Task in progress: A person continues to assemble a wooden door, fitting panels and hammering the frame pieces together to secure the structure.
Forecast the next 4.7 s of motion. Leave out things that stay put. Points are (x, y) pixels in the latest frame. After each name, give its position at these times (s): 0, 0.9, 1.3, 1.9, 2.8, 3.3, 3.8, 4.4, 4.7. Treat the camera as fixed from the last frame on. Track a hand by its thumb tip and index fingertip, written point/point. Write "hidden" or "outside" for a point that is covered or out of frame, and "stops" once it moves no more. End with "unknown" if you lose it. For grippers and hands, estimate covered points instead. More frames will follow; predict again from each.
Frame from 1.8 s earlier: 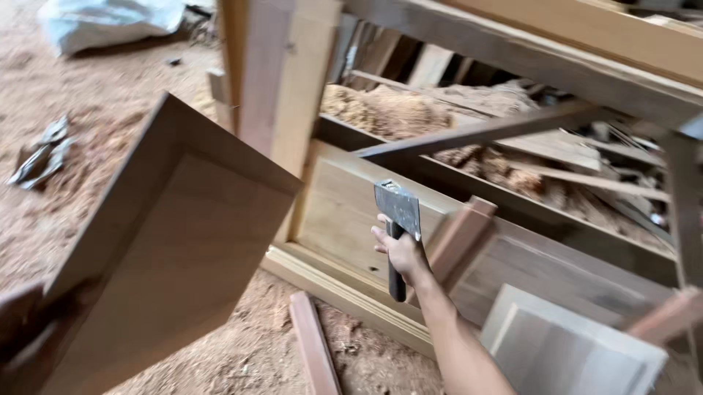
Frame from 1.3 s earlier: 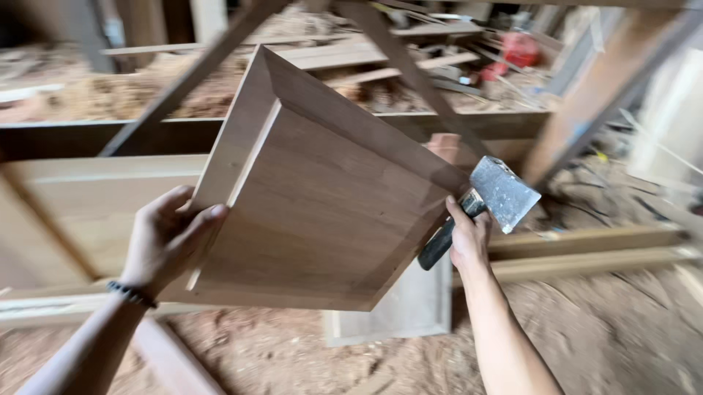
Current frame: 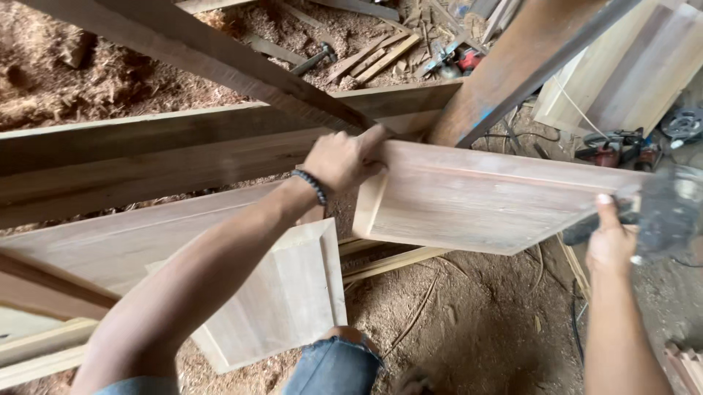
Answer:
hatchet with black handle: (639, 215) (502, 155) (499, 157) (498, 156) (504, 149) (412, 154) (527, 145) (484, 216) (534, 152)
brown raised wooden panel: (483, 200) (431, 182) (434, 181) (419, 184) (422, 183) (423, 191) (454, 178) (463, 173) (438, 179)
left hand: (383, 172)/(375, 151) (332, 172)/(323, 161) (334, 171)/(322, 163) (334, 169)/(328, 164) (336, 178)/(328, 174) (336, 179)/(330, 177) (330, 178)/(322, 180) stops
right hand: (605, 203)/(618, 202) (481, 156)/(493, 145) (480, 155)/(490, 147) (480, 148)/(486, 147) (486, 145)/(504, 134) (417, 185)/(416, 163) (513, 153)/(516, 151) (476, 214)/(472, 217) (521, 158)/(522, 157)

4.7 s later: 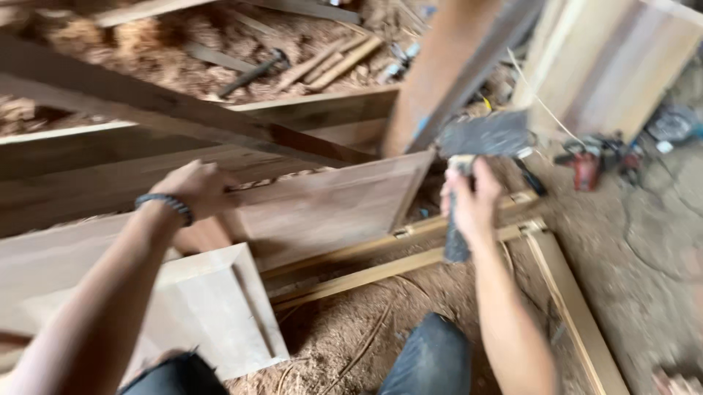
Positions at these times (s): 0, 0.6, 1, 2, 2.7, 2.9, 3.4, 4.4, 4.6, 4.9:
hatchet with black handle: (464, 168) (321, 173) (309, 169) (133, 313) (311, 211) (347, 205) (472, 218) (502, 219) (502, 220) (494, 219)
brown raised wooden panel: (324, 206) (321, 217) (309, 207) stops
short reddish wooden rail with tenons: outside outside outside outside (227, 188) (278, 165) (450, 158) (472, 154) (457, 156) (456, 162)
left hand: (242, 203)/(239, 198) (252, 199)/(246, 190) (43, 284)/(30, 269) outside (246, 224)/(234, 186) (291, 202)/(289, 168) (452, 189)/(446, 177) (474, 173)/(456, 153) (461, 166)/(439, 150) (457, 165)/(438, 145)
right hand: (450, 175)/(451, 174) (326, 198)/(327, 183) (306, 184)/(315, 179) (137, 334)/(147, 329) (288, 234)/(293, 204) (324, 223)/(336, 195) (444, 219)/(463, 207) (486, 220)/(498, 215) (483, 221)/(497, 217) (477, 218)/(490, 215)

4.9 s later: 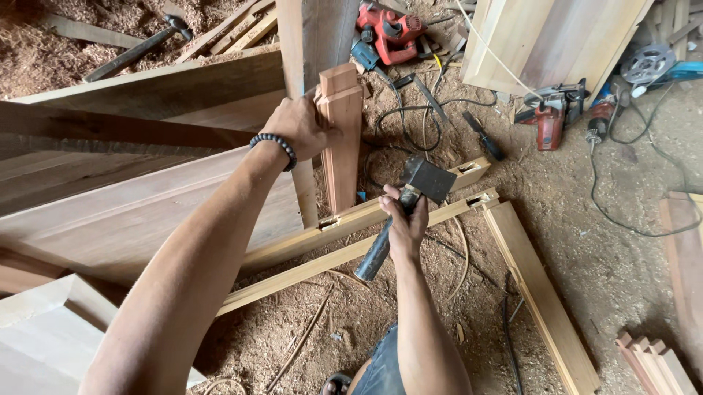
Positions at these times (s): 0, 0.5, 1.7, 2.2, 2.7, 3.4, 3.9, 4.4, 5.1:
hatchet with black handle: (408, 202) (403, 199) (392, 202) (428, 116) (370, 73) (430, 138) (389, 138) (338, 105) (401, 132)
short reddish wooden rail with tenons: (342, 140) (339, 146) (332, 158) (326, 163) (326, 173) (326, 171) (319, 170) stops
left hand: (345, 143)/(322, 120) (348, 148)/(324, 129) (338, 155)/(318, 142) (332, 141)/(314, 142) (332, 161)/(302, 151) (328, 153)/(312, 141) (326, 158)/(304, 141) (321, 156)/(300, 137) (320, 160)/(302, 140)
right hand: (387, 204)/(403, 197) (382, 202)/(397, 194) (371, 211)/(383, 203) (378, 139)/(414, 143) (381, 122)/(376, 78) (408, 157)/(415, 146) (376, 164)/(381, 156) (357, 137)/(345, 116) (391, 164)/(393, 143)

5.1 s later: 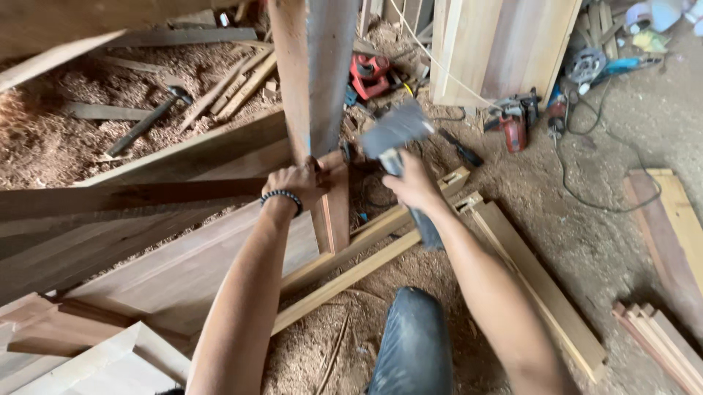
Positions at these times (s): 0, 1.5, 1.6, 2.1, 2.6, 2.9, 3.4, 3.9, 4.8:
hatchet with black handle: (394, 162) (352, 143) (354, 132) (349, 146) (348, 147) (328, 179) (218, 294) (212, 336) (506, 162)
pale raised wooden panel: (110, 371) (110, 371) (110, 371) (110, 371) (110, 371) (110, 371) outside outside (401, 232)
short reddish wooden rail with tenons: (333, 205) (332, 204) (334, 207) (336, 208) (335, 205) (320, 214) (334, 199) stops
left hand: (332, 194)/(313, 180) (333, 190)/(317, 177) (334, 190)/(319, 176) (334, 190)/(316, 177) (332, 185)/(315, 174) (307, 195)/(294, 182) (130, 355)/(101, 334) (125, 394)/outside (367, 188)/(345, 179)
right hand: (390, 189)/(389, 171) (368, 169)/(362, 148) (366, 162)/(365, 138) (362, 174)/(360, 156) (363, 178)/(363, 164) (326, 196)/(333, 183) (208, 314)/(215, 305) (196, 369)/(201, 346) (452, 168)/(486, 162)

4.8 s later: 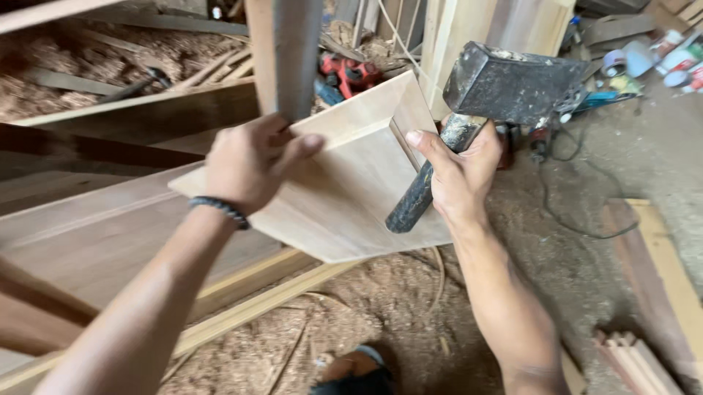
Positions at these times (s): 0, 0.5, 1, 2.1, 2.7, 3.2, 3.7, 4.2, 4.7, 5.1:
hatchet with black handle: (467, 129) (601, 131) (514, 150) (455, 158) (441, 169) (441, 172) (456, 183) (540, 42) (386, 99) (377, 107)
pale raised wooden panel: (335, 181) (449, 146) (428, 116) (402, 151) (387, 158) (382, 160) (391, 156) (394, 149) (385, 161) (381, 162)
left hand: (313, 147)/(292, 139) (340, 180)/(331, 182) (423, 75)/(391, 79) (402, 113)/(394, 107) (385, 131)/(372, 125) (319, 145)/(314, 140) (311, 150)/(299, 151) (327, 145)/(311, 147) (318, 147)/(311, 148) (316, 144)/(310, 145)
right hand: (410, 134)/(446, 129) (574, 125)/(595, 125) (502, 142)/(513, 151) (444, 150)/(452, 152) (431, 159)/(440, 161) (431, 162)/(446, 168) (452, 199)/(452, 194) (515, 49)/(532, 47) (400, 124)/(397, 112) (394, 126)/(392, 116)

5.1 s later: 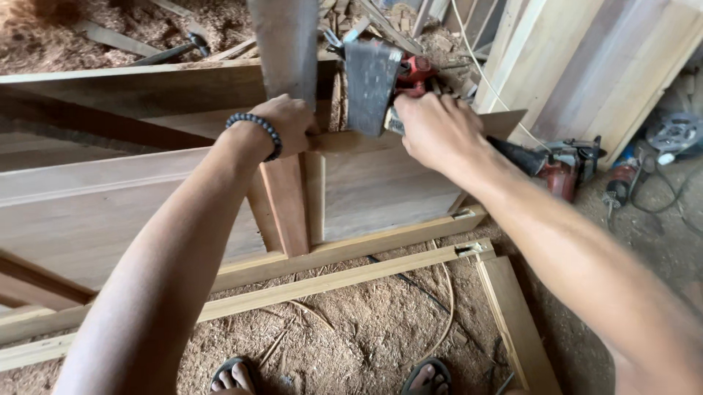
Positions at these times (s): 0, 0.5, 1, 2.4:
hatchet with black handle: (393, 116) (484, 111) (532, 103) (487, 100)
pale raised wooden panel: (384, 184) (393, 184) (391, 172) (399, 180)
left hand: (314, 148)/(310, 147) (319, 152)/(291, 151) (301, 150)/(273, 152) (415, 155)/(403, 132)
right hand: (408, 144)/(410, 131) (506, 130)/(496, 119) (554, 129)/(532, 111) (502, 124)/(490, 116)

